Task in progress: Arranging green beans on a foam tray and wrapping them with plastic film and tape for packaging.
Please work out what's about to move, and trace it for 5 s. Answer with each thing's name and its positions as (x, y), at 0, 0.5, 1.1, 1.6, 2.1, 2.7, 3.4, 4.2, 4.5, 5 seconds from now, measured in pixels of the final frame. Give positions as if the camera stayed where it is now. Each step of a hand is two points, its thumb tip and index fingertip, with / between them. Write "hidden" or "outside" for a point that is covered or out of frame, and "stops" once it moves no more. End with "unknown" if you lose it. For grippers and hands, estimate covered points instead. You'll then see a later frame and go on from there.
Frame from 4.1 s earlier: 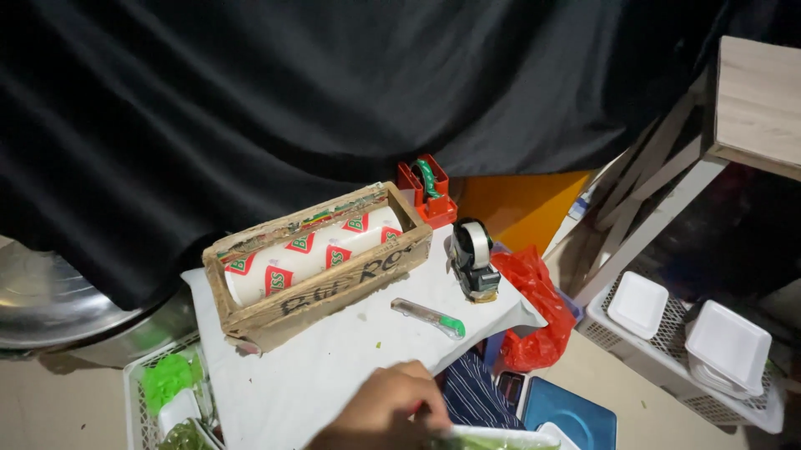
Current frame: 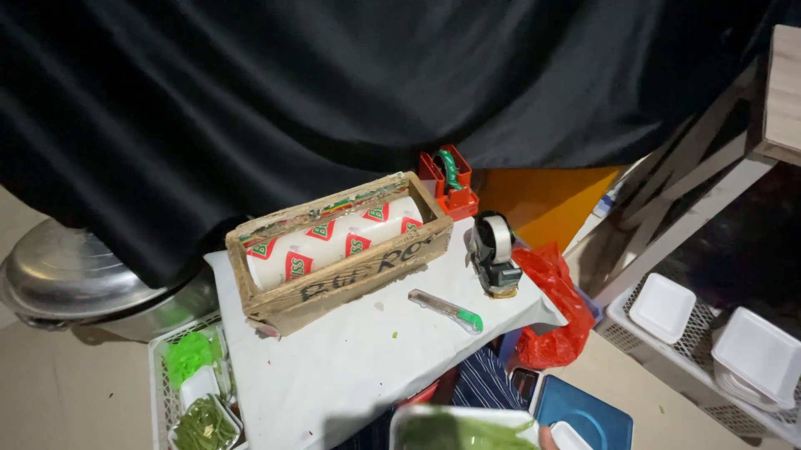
wrapped foam tray of green beans: hidden (450, 338) (441, 364) (393, 361) (375, 350) (372, 355) (372, 344) (372, 349) (382, 361) (390, 371)
green-tipped utility knife: (446, 310) (446, 310) (446, 310) (446, 310) (431, 305) (426, 242) (414, 207) (404, 178) stops

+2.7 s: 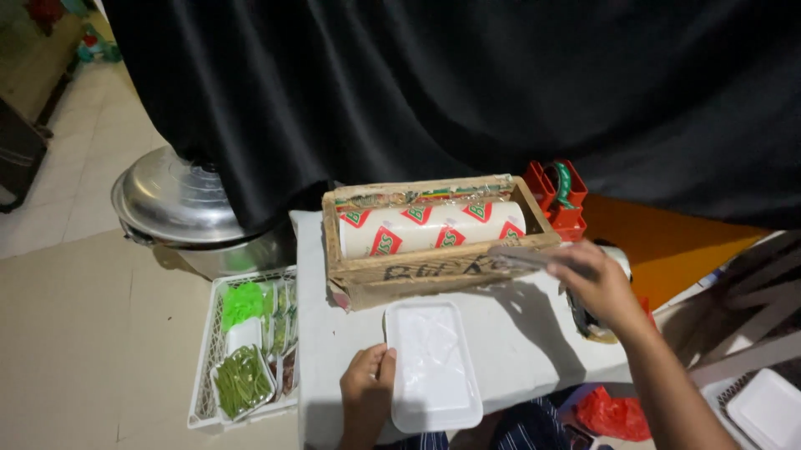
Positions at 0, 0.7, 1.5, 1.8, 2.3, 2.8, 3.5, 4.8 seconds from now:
wrapped foam tray of green beans: (432, 365) (431, 354) (431, 359) (438, 375) (442, 388) (437, 387) (420, 370) (421, 368)
green-tipped utility knife: (532, 260) (518, 219) (507, 187) stops
black tape dispenser: (598, 300) (598, 300) (598, 300) (598, 300) (598, 300) (598, 300) (614, 330) (515, 332)
left hand: (389, 354)/(393, 351) (391, 362)/(390, 356) (394, 364)/(390, 358) (400, 386)/(397, 380) (405, 389)/(400, 382) (403, 383)/(399, 387) (385, 369)/(374, 358) (532, 380)/(523, 362)
right hand: (549, 270)/(545, 258) (534, 194)/(522, 192) (458, 268)/(457, 249) (453, 263)/(448, 248) (447, 249)/(449, 224) (467, 384)/(466, 372) (607, 355)/(659, 349) (530, 346)/(525, 348)

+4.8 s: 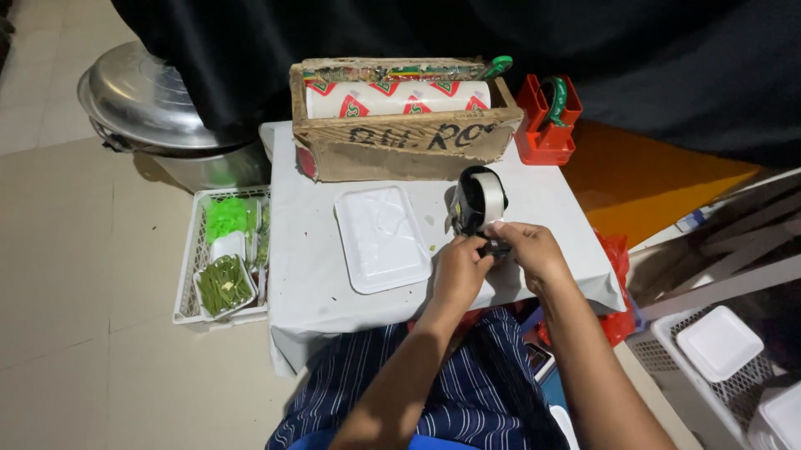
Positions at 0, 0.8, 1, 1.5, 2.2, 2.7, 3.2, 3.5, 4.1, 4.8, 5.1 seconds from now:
left hand: (490, 258)/(484, 242) (495, 261)/(479, 249) (496, 256)/(505, 259) (504, 248)/(510, 268) (494, 261)/(493, 288) (415, 223)/(410, 212) (337, 205)/(338, 200) (345, 190)/(347, 185) (360, 192)/(362, 187) (355, 194)/(357, 188) (346, 189)/(348, 182)
right hand: (491, 220)/(487, 226) (537, 355)/(526, 355) (533, 356)/(523, 356) (527, 355)/(517, 359) (528, 366)/(516, 366) (444, 318)/(459, 276) (371, 291)/(390, 256) (374, 276)/(391, 246) (380, 274)/(386, 262) (373, 277)/(393, 276) (375, 283)/(394, 281)

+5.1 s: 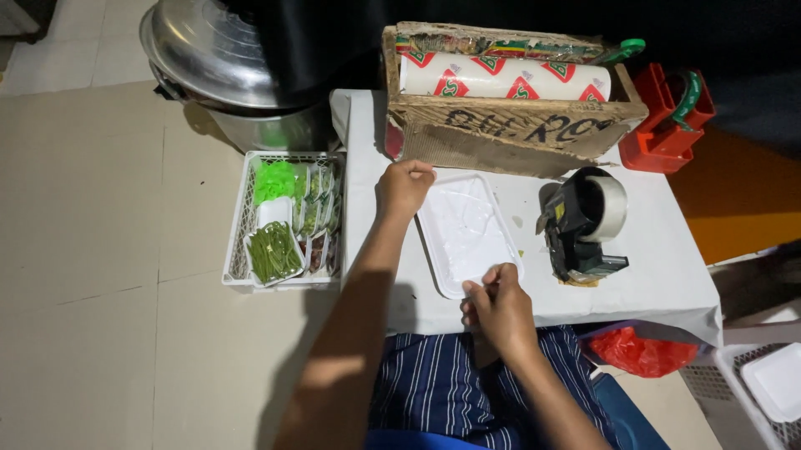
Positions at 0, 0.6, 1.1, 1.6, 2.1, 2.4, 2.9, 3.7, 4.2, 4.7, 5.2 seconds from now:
left hand: (428, 175)/(430, 168) (436, 177)/(436, 170) (440, 174)/(437, 176) (487, 193)/(490, 180) (600, 271)/(585, 252) (604, 274)/(589, 254) (603, 271)/(585, 274) (611, 265)/(601, 293) (568, 251)/(573, 233) (475, 187)/(438, 157) (480, 168)/(485, 160)
right hand: (458, 285)/(478, 285) (409, 236)/(432, 190) (447, 343)/(451, 282) (651, 246)/(640, 238) (614, 235)/(601, 244) (626, 278)/(619, 284) (627, 383)/(615, 380) (615, 375)/(603, 376) (586, 346)/(572, 337) (513, 269)/(522, 247) (514, 259)/(525, 240)

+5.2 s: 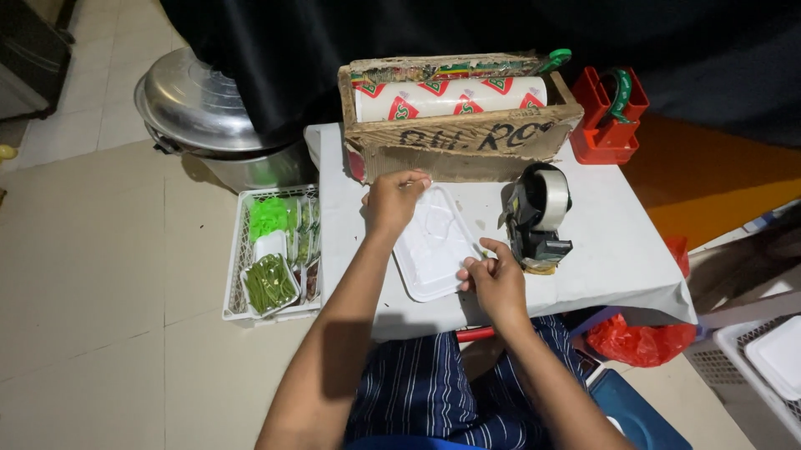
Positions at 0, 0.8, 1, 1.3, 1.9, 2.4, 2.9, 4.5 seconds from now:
wrapped foam tray of green beans: (437, 244) (437, 244) (437, 244) (437, 244) (437, 244) (437, 244) (437, 244) (417, 255)
left hand: (427, 182)/(430, 174) (429, 196)/(435, 192) (429, 197)/(434, 192) (430, 195)/(426, 178) (437, 187)/(420, 186) (440, 193)/(422, 192) (397, 190)/(389, 180) (342, 237)/(406, 226)
right hand: (469, 260)/(480, 243) (466, 265)/(483, 242) (457, 269)/(479, 252) (456, 269)/(481, 255) (458, 234)/(459, 214) (430, 287)/(453, 244) (486, 297)/(486, 273) unknown

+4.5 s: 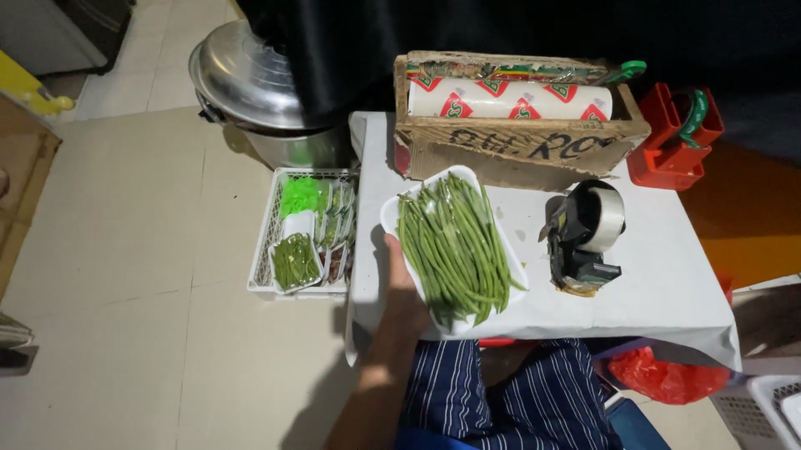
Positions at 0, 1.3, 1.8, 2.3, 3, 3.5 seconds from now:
wrapped foam tray of green beans: (454, 250) (483, 256) (462, 246) (484, 276) (495, 258) (468, 271)
left hand: (382, 222)/(445, 219) (395, 259)/(441, 223) (408, 278)/(429, 240) (378, 267)/(424, 250) (414, 302)/(444, 281) (416, 308)/(411, 283)

